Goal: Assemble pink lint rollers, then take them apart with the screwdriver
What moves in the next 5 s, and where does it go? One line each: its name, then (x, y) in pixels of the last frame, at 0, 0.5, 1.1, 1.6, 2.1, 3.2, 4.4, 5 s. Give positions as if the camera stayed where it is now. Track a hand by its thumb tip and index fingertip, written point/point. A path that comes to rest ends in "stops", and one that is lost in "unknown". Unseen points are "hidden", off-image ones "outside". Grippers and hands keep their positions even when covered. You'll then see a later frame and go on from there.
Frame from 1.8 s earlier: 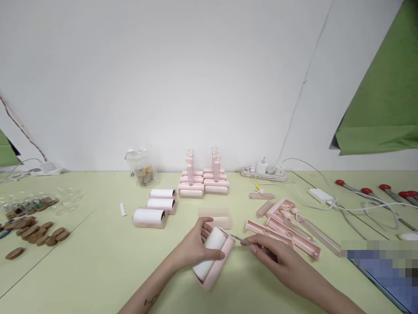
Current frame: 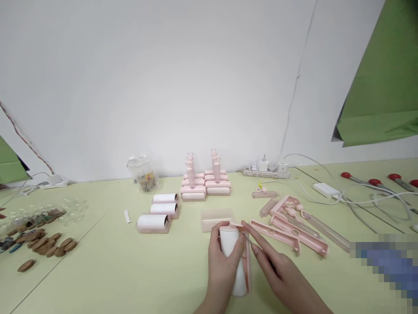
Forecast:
screwdriver: (252, 245) (248, 253) (248, 252) (266, 263) (218, 259) (229, 189) (226, 206) (229, 203)
white lint roll: (234, 260) (238, 274) (226, 274) (203, 245) (196, 204) (206, 201) (207, 204) (208, 205)
pink roller frame: (247, 262) (253, 276) (240, 276) (240, 267) stops
left hand: (240, 237)/(231, 228) (243, 247)/(229, 245) (238, 255)/(230, 242) (204, 216)/(196, 214) (196, 186)/(196, 186) (211, 208)/(207, 195) (211, 210)/(209, 198) (215, 212)/(211, 198)
right hand: (256, 249)/(244, 225) (251, 254)/(239, 236) (253, 255)/(240, 240) (268, 259)/(271, 271) (227, 267)/(219, 258) (224, 193)/(223, 197) (228, 214)/(223, 212) (225, 204)/(225, 212)

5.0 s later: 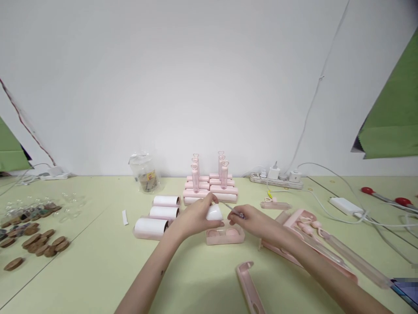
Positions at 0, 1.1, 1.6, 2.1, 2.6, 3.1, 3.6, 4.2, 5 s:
screwdriver: (238, 214) hidden hidden hidden (227, 181) (237, 221) (288, 282) (315, 254) (316, 232)
white lint roll: (214, 214) (151, 260) (139, 245) stops
pink roller frame: (250, 289) (250, 289) (253, 287) (309, 268) (312, 275) stops
translucent roller cover: (225, 235) (155, 270) (139, 256) stops
white lint roll: (225, 197) (225, 197) (225, 197) (225, 197) (225, 197) (233, 245) (213, 266) (214, 279) (216, 274)
pink roller frame: (225, 190) (225, 190) (225, 190) (225, 190) (223, 190) (232, 236) (231, 273) (229, 276) (232, 271)
translucent roller cover: (225, 201) (225, 201) (225, 201) (225, 201) (225, 201) (233, 252) (230, 237) stops
translucent pink roller handle: (224, 176) (224, 176) (224, 176) (224, 176) (224, 175) (234, 211) (279, 267) (261, 268) (258, 255)
pink handle loop cap: hidden hidden hidden hidden (225, 163) (237, 195) (341, 271) (293, 265) (301, 232)
left hand: (223, 224)/(218, 206) (153, 269)/(164, 248) (230, 302)/(250, 279) (319, 289)/(305, 237) (238, 238)/(229, 219) (230, 246)/(215, 214) (208, 226)/(234, 242) (226, 246)/(230, 253) (220, 241)/(231, 247)

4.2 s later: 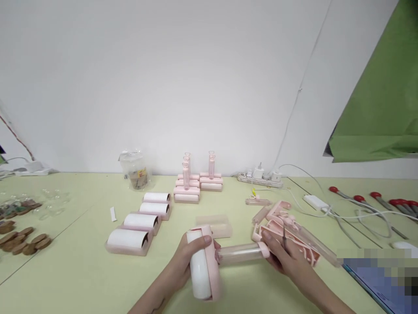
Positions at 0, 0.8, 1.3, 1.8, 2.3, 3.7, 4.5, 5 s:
screwdriver: (284, 239) (288, 224) (290, 260) (305, 294) (317, 236) (254, 268) (267, 246) (260, 253)
white lint roll: (199, 266) (201, 263) (212, 281) (213, 287) outside (217, 254) (246, 264) (250, 277)
pink roller frame: (212, 262) (215, 258) (226, 277) (229, 280) (249, 313) (226, 249) (256, 293) (274, 299)
translucent pink roller handle: (240, 254) (239, 243) (252, 269) (261, 295) (292, 214) (290, 227) hidden hidden
pink handle loop cap: (266, 249) (277, 224) hidden hidden hidden hidden hidden hidden
left hand: (211, 236)/(215, 242) (206, 233)/(216, 238) (220, 247)/(228, 257) (222, 252)/(247, 282) (233, 292)/outside (228, 253)/(219, 242) (262, 268)/(252, 255) (273, 289)/(257, 268)
right hand: (260, 233)/(273, 263) (277, 219)/(283, 222) (251, 252)/(267, 281) (275, 283)/(292, 303) (316, 213)/(315, 235) (249, 274)/(235, 246) (256, 245)/(252, 236) (260, 260)/(256, 261)

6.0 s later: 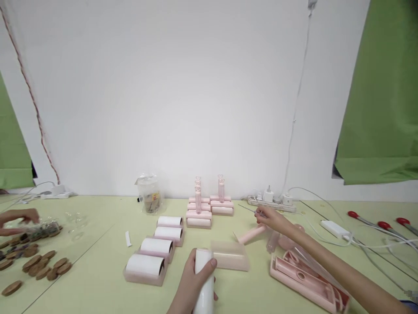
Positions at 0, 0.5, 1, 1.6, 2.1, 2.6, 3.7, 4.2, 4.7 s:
screwdriver: (257, 213) (266, 220) (257, 283) (260, 285) (268, 251) (263, 200) (292, 201) (305, 217) (300, 223)
white lint roll: (204, 281) (209, 278) (212, 275) (212, 281) (213, 258) (225, 221) (229, 278) outside (102, 275)
translucent roller cover: (230, 256) (230, 256) (230, 256) (230, 256) (230, 256) (230, 256) (228, 290) outside (104, 289)
left hand: (216, 255)/(208, 258) (223, 265)/(212, 252) (223, 265)/(215, 260) (223, 266)/(213, 261) (231, 247)/(216, 237) (234, 228)/(227, 214) (232, 294)/(233, 259) outside/(149, 304) (99, 297)/(108, 247)
right hand: (252, 213)/(256, 218) (264, 225)/(261, 224) (255, 285)/(247, 278) (257, 285)/(248, 280) (267, 250)/(263, 247) (261, 198)/(264, 200) (305, 184)/(295, 191) (305, 205)/(298, 213) (295, 210)/(291, 220)

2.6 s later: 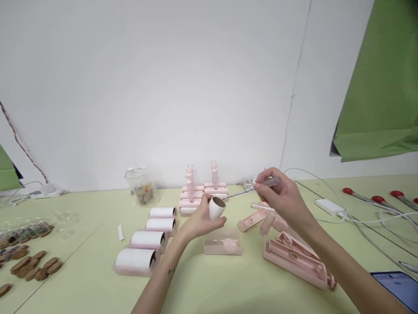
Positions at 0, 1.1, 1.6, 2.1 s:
screwdriver: (255, 188) (286, 187) (301, 209) (294, 215)
white lint roll: (216, 211) (220, 266) (130, 313) (90, 273)
translucent roller cover: (223, 243) (219, 278) outside (95, 286)
left hand: (224, 218)/(218, 203) (223, 281)/(225, 247) outside/(139, 299) (89, 295)/(96, 245)
right hand: (252, 186)/(256, 187) (302, 167)/(290, 175) (302, 195)/(293, 203) (289, 201)/(283, 212)

